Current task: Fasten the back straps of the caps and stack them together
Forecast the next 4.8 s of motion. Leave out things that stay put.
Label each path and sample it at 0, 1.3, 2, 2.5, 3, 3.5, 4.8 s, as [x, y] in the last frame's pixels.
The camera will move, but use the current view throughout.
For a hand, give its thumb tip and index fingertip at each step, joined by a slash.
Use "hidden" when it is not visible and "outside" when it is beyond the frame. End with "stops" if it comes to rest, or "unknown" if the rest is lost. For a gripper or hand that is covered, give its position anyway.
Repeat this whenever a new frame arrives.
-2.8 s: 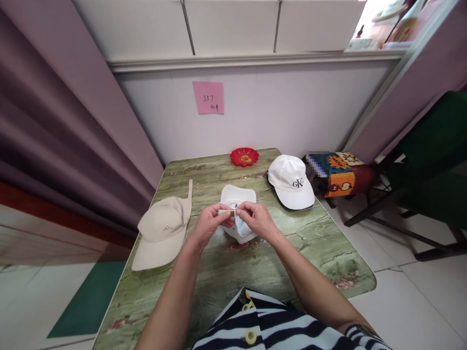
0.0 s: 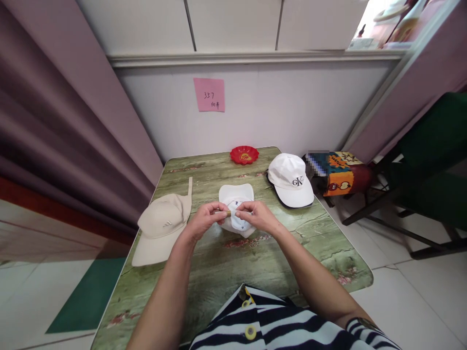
right hand: [237, 214]/[237, 216] [231, 217]/[229, 208] [233, 218]/[230, 206] [250, 211]/[248, 213] [246, 213]/[245, 213] [246, 212]/[246, 216] [250, 217]/[247, 219]

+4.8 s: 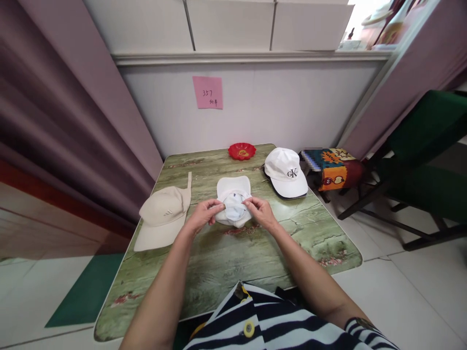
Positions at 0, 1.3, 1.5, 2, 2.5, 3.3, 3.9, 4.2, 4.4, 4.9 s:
left hand: [226, 207]/[225, 208] [230, 218]/[228, 215] [231, 218]/[229, 213] [230, 208]/[227, 204] [228, 209]/[227, 206] stops
right hand: [246, 203]/[243, 207] [240, 214]/[239, 216] [241, 211]/[239, 213] [240, 201]/[237, 203] [238, 205]/[237, 208] [235, 209]/[232, 202] [232, 212]/[230, 207] [237, 208]/[234, 205] [240, 205]/[238, 205] [237, 208]/[237, 208]

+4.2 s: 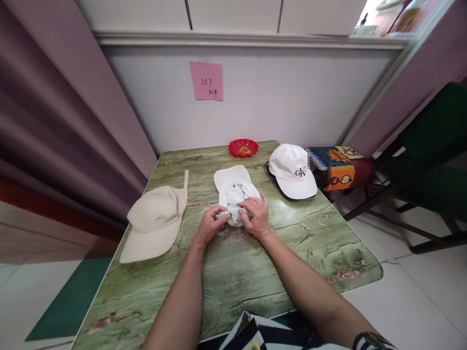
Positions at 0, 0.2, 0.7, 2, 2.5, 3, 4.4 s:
white cap with navy polo logo: [235, 194] [236, 194] [236, 194] [236, 194] [237, 195] [237, 194] [225, 232]
left hand: [231, 215]/[229, 215] [231, 215]/[228, 215] [231, 216]/[228, 215] [232, 216]/[229, 217] [218, 206]/[220, 203] [218, 214]/[225, 204] unknown
right hand: [240, 211]/[237, 207] [243, 207]/[241, 208] [240, 211]/[240, 211] [241, 211]/[243, 214] [261, 199]/[255, 195] [259, 204]/[253, 194] [259, 196]/[243, 198]

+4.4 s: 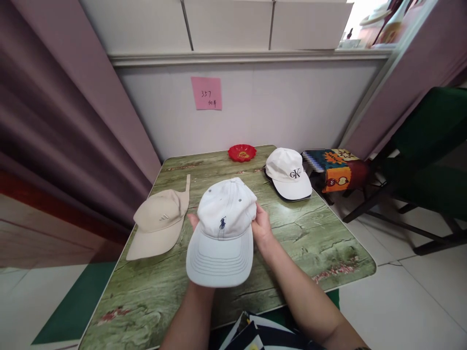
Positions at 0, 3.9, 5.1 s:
white cap with navy polo logo: [223, 229] [227, 207] [287, 170]
right hand: [254, 196]/[239, 197] [258, 222]/[255, 209] [303, 185]/[303, 184]

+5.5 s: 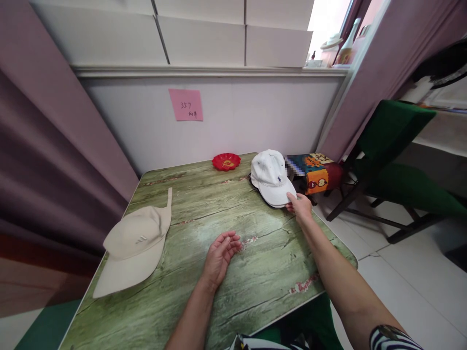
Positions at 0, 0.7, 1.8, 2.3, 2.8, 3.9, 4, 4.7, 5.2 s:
beige baseball cap: [134, 248] [134, 248] [134, 248] [139, 244] hidden [221, 219] [220, 220] [220, 215] [214, 217]
left hand: [232, 238]/[234, 235] [233, 239]/[234, 236] [210, 231]/[210, 230] [133, 209]/[110, 218] unknown
right hand: [287, 193]/[295, 193] [288, 196]/[299, 196] [231, 219]/[230, 221] [231, 219]/[229, 221] [231, 219]/[229, 221] [236, 216]/[246, 198] [235, 220]/[243, 201] [234, 217]/[231, 212] [228, 227]/[217, 223]

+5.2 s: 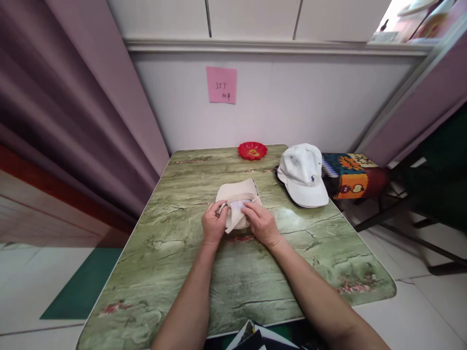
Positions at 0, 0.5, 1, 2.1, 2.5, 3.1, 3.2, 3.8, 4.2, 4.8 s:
left hand: [226, 207]/[227, 202] [230, 208]/[232, 204] [233, 208]/[229, 206] [239, 212]/[239, 206] [236, 211]/[236, 204] [230, 207]/[228, 207] [230, 207]/[227, 208] [231, 209]/[230, 207] [234, 209]/[232, 208] [233, 214]/[232, 216]
right hand: [251, 216]/[240, 210] [245, 202]/[242, 207] [241, 206]/[241, 211] [245, 204]/[243, 210] [246, 204]/[243, 206] [239, 211]/[239, 210] [239, 212]/[239, 212] [241, 211]/[239, 210] [243, 210]/[242, 210] [240, 218]/[240, 219]

